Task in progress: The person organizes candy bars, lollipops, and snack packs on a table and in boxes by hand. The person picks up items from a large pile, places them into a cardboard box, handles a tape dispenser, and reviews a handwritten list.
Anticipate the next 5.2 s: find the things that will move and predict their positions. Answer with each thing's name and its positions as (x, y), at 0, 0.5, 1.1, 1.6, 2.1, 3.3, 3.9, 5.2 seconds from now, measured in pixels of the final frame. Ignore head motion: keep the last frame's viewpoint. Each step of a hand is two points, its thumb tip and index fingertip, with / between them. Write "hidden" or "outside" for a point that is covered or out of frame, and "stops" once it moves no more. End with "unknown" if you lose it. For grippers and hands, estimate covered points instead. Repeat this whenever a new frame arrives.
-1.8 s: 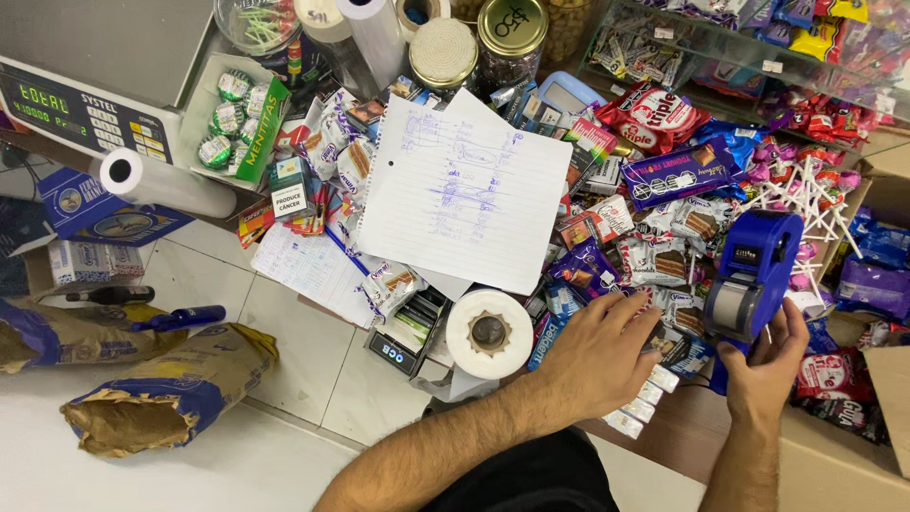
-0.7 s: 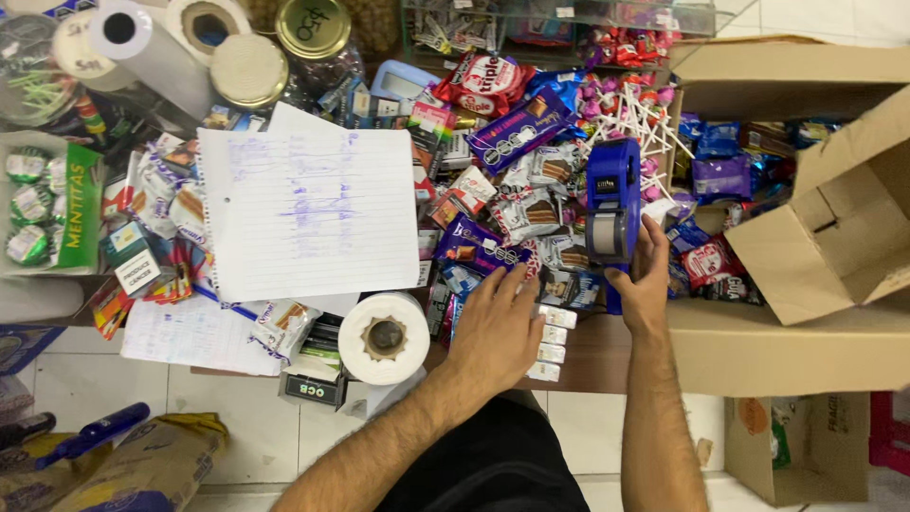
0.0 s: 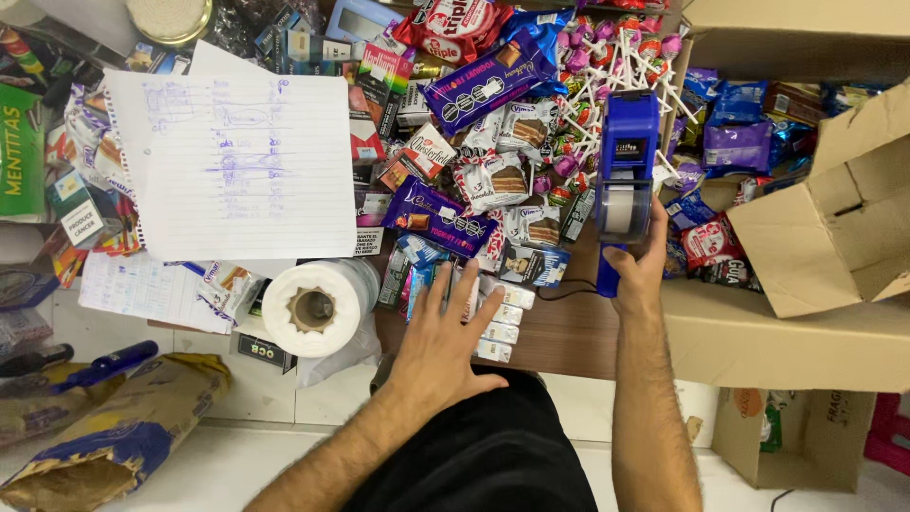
blue price label gun: (626, 171) (623, 177) (618, 178) (631, 179) (615, 189) (609, 191) (627, 191) (632, 190)
purple Cadbury chocolate bar: (441, 218) (441, 218) (464, 239) (470, 268) (470, 268) (470, 268) (470, 268) hidden
large purple Cadbury chocolate bar: (488, 82) (488, 82) (488, 82) (488, 82) (489, 75) (485, 61) stops
white alfajor snack pack: (495, 181) (495, 181) (495, 181) (495, 181) (495, 181) (515, 186) (505, 124) (517, 198)
white alfajor snack pack: (530, 225) (530, 225) (530, 225) (530, 225) (530, 225) (530, 225) (530, 225) (552, 217)
Chesterfield cigarette pack: (417, 158) (417, 158) (430, 180) hidden hidden hidden hidden hidden
left hand: (500, 385)/(503, 288) (514, 344)/(534, 293) (474, 247)/(455, 202) (496, 201)/(464, 135) (477, 124)/(455, 86) (526, 175)/(516, 143) (524, 141)/(492, 82) (531, 208)/(535, 177)
right hand: (606, 252)/(647, 195) (601, 252)/(642, 192) (601, 250)/(640, 194) (608, 254)/(641, 202) (598, 259)/(637, 202) (594, 265)/(631, 198) (599, 269)/(638, 207) (606, 268)/(640, 211)

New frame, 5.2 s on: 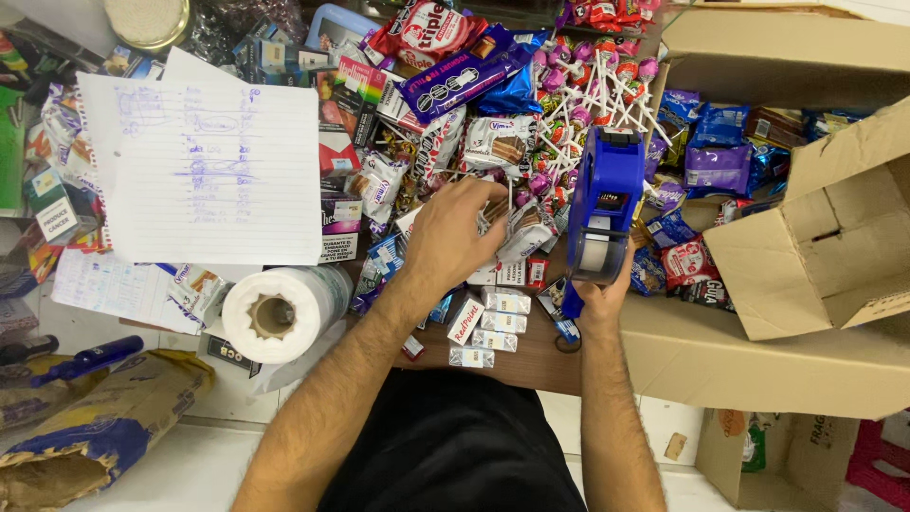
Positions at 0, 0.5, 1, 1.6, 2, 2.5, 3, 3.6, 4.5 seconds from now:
blue price label gun: (604, 208) (544, 197) (521, 190) (488, 212) stops
purple Cadbury chocolate bar: hidden (432, 292) (418, 289) (393, 293) stops
white alfajor snack pack: (526, 230) (471, 215) stops
RedPoint cigarette pack: (465, 320) (465, 320) (465, 320) (465, 320) (465, 320) (458, 325) (456, 338) (462, 330) (470, 319)
left hand: (501, 221)/(506, 191) (422, 331)/(408, 281) (398, 337)/(386, 296) (384, 334)/(377, 309) (366, 344)/(371, 316) (409, 377)/(403, 342) (390, 385)/(377, 354) (225, 325)/(202, 290) (142, 251)/(129, 221)
right hand: (576, 284)/(614, 228) (546, 266)/(588, 206) (537, 260)/(573, 195) (539, 266)/(573, 222) (477, 318)/(486, 281) (422, 358)/(417, 325) (420, 379)/(409, 345) (315, 348)/(312, 308) (273, 291)/(289, 244)

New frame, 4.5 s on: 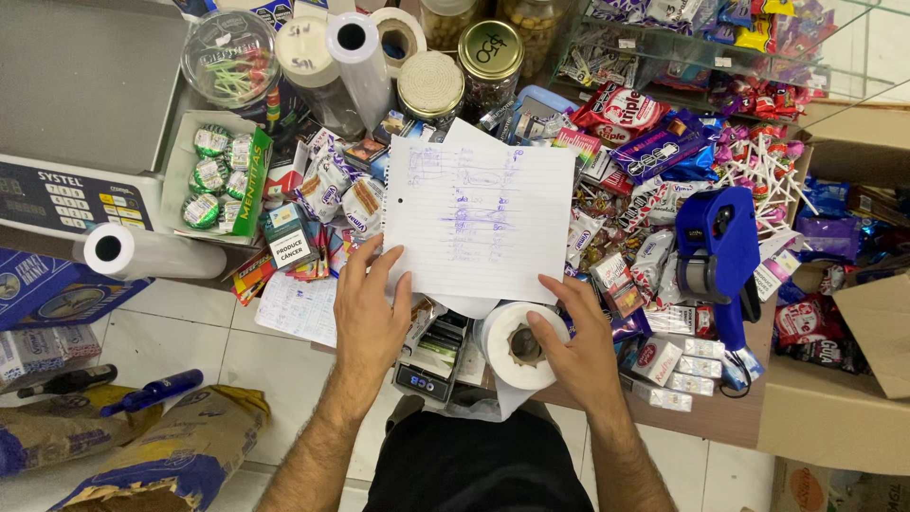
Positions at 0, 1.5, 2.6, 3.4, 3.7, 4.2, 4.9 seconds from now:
handwritten notebook sheet: (478, 219) (619, 201) (742, 223) (757, 238) (762, 242) (711, 300) (631, 308)
blank white paper sheet: (469, 135) (469, 135) (414, 180) (443, 175) (423, 176) stops
large purple Cadbury chocolate bar: (660, 146) (660, 146) (660, 146) (660, 146) (660, 146) (660, 146) (685, 144)
left hand: (405, 276)/(399, 249) (437, 290)/(411, 254) (377, 245)/(365, 236) (543, 254)/(537, 207) (583, 252)/(601, 181) (571, 226)/(592, 143) (668, 187)/(677, 114)
right hand: (532, 317)/(544, 275) (670, 301)/(674, 282) (805, 335)/(799, 306) (837, 324)/(843, 319) (825, 327)/(853, 312) (810, 356)/(809, 321) (762, 324)/(742, 298)

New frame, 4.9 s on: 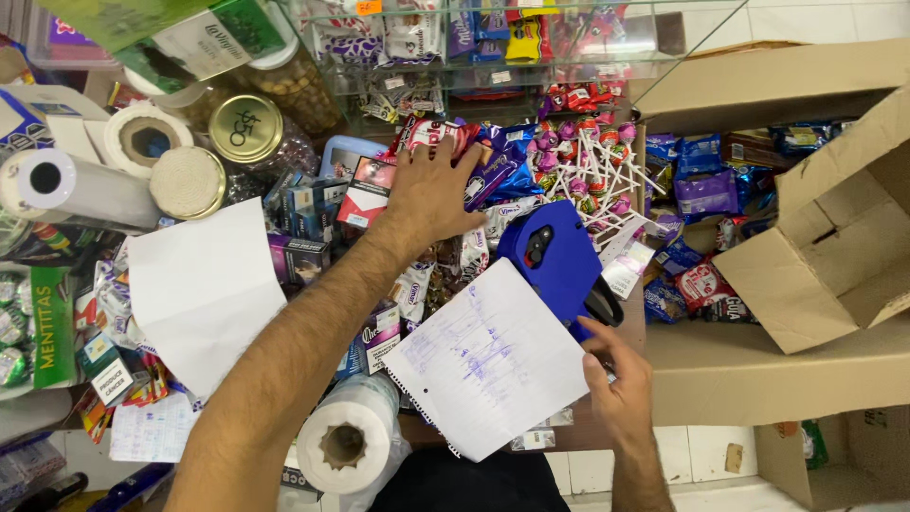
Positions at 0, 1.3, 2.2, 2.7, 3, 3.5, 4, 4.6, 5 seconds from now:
blue price label gun: (553, 259) (553, 259) (553, 259) (553, 259) (560, 249) (581, 257) (607, 264) (641, 264) (637, 259)
large purple Cadbury chocolate bar: (491, 174) hidden (401, 212) stops
red Triple snack pack: (431, 138) (394, 149) (402, 141) (359, 136) (376, 135) stops
shiny blue snack pack: (518, 164) (518, 164) (516, 167) (452, 117) (456, 133) stops
white alfajor snack pack: (509, 216) (509, 216) (509, 216) (509, 216) (519, 205) (522, 199) (510, 145) (477, 141) (494, 172)
left hand: (490, 219)/(479, 141) (442, 170)/(454, 123) (500, 204)/(525, 147) (433, 178)/(449, 138) (493, 234)/(499, 213) (515, 233)/(503, 189) (499, 182)/(493, 119) (470, 178)/(467, 121) (492, 337)/(534, 274)
right hand: (589, 355)/(581, 320) (569, 293)/(591, 257) (573, 291)/(590, 253) (574, 292)/(589, 256) (581, 321)/(599, 283) (567, 336)/(610, 269) (577, 337)/(620, 271) (592, 323)/(601, 301) (598, 318)/(595, 305)

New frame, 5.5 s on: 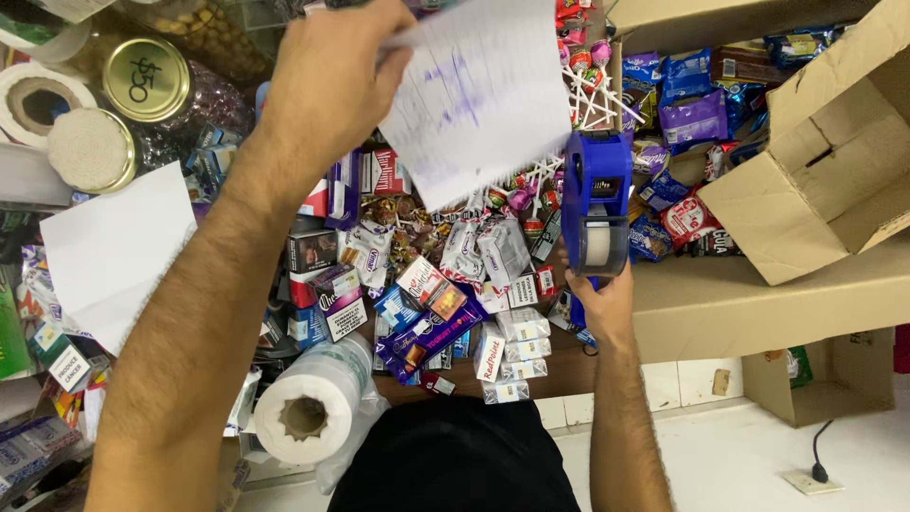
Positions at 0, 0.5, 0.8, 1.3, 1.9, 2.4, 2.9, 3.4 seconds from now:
blue price label gun: (597, 203) (607, 205) (572, 217) (536, 223) (543, 223) (537, 220) (529, 205) (524, 208)
handwritten notebook sheet: (476, 92) (453, 94) stops
left hand: (405, 50)/(406, 37) (433, 98)/(409, 25) (458, 327)/(511, 260) (490, 239)/(489, 231) (431, 284)/(446, 255) (354, 237)/(316, 139) (340, 270)/(324, 219) (326, 307)/(285, 237)
right hand: (566, 268)/(575, 243) (569, 269)/(569, 250) (550, 283)/(596, 217) (536, 292)/(584, 222) (538, 291)/(582, 221) (532, 279)/(573, 221) (535, 267)/(575, 205) (536, 277)/(575, 217)

